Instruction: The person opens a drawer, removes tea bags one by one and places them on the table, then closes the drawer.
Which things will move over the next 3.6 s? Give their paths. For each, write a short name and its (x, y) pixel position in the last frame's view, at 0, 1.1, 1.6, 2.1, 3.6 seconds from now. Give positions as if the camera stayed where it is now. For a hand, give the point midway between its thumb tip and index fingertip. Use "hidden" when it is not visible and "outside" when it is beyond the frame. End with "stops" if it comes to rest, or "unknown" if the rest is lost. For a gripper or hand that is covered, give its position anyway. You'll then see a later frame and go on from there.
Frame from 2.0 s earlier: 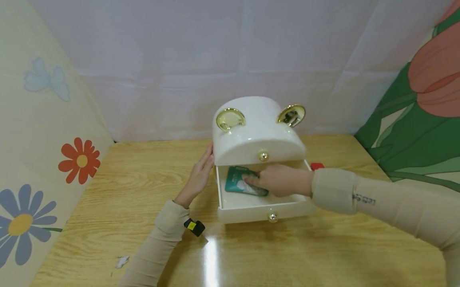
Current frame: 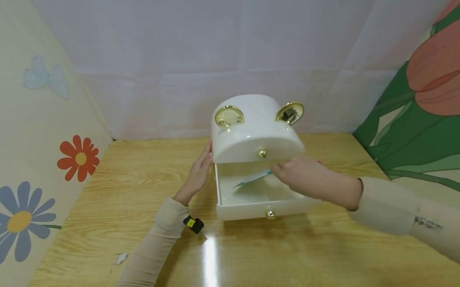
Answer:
dark teal tea packet with white flower: (255, 178) (243, 168) (245, 168) (259, 170) (350, 151)
right hand: (294, 175) (271, 170) (275, 168) (294, 170) (385, 162)

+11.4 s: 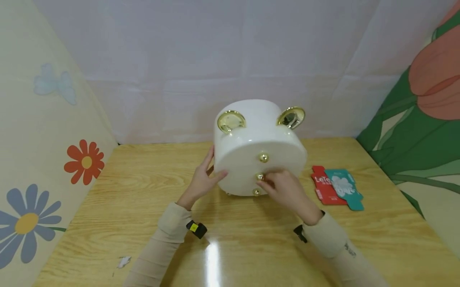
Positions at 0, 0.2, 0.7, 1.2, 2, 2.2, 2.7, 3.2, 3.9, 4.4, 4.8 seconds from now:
white curved-bottom drawer with gold knob: (253, 190) (253, 190) (254, 189) (254, 188) (256, 189) (257, 190) (260, 196) (261, 203) (263, 210) stops
right hand: (271, 187) (272, 191) (267, 196) (266, 196) (267, 199) (268, 202) (271, 215) (272, 226) (275, 239) (277, 249) (276, 250)

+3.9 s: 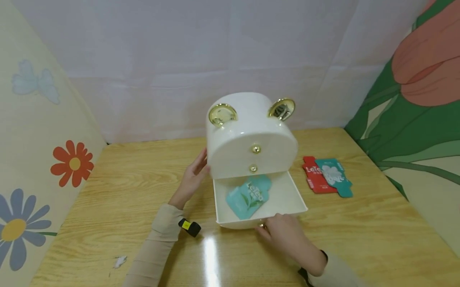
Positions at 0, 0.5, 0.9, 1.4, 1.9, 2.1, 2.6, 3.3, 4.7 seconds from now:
light turquoise tea packet with leaf print: (248, 197) (248, 197) (248, 197) (248, 197) (248, 197) (248, 197) (244, 201) (244, 203) (246, 206)
right hand: (270, 230) (273, 239) (272, 240) (275, 238) (275, 218) (272, 216) (259, 209) (258, 206) (259, 203)

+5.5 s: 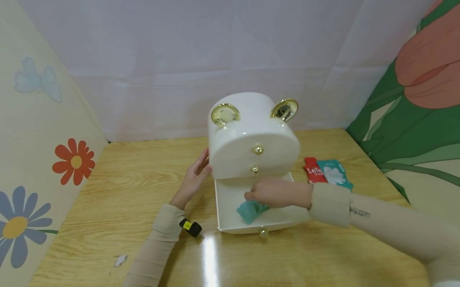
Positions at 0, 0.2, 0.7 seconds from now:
light turquoise tea packet with leaf print: (254, 208) (257, 203) (266, 197)
right hand: (268, 202) (272, 197) (278, 193)

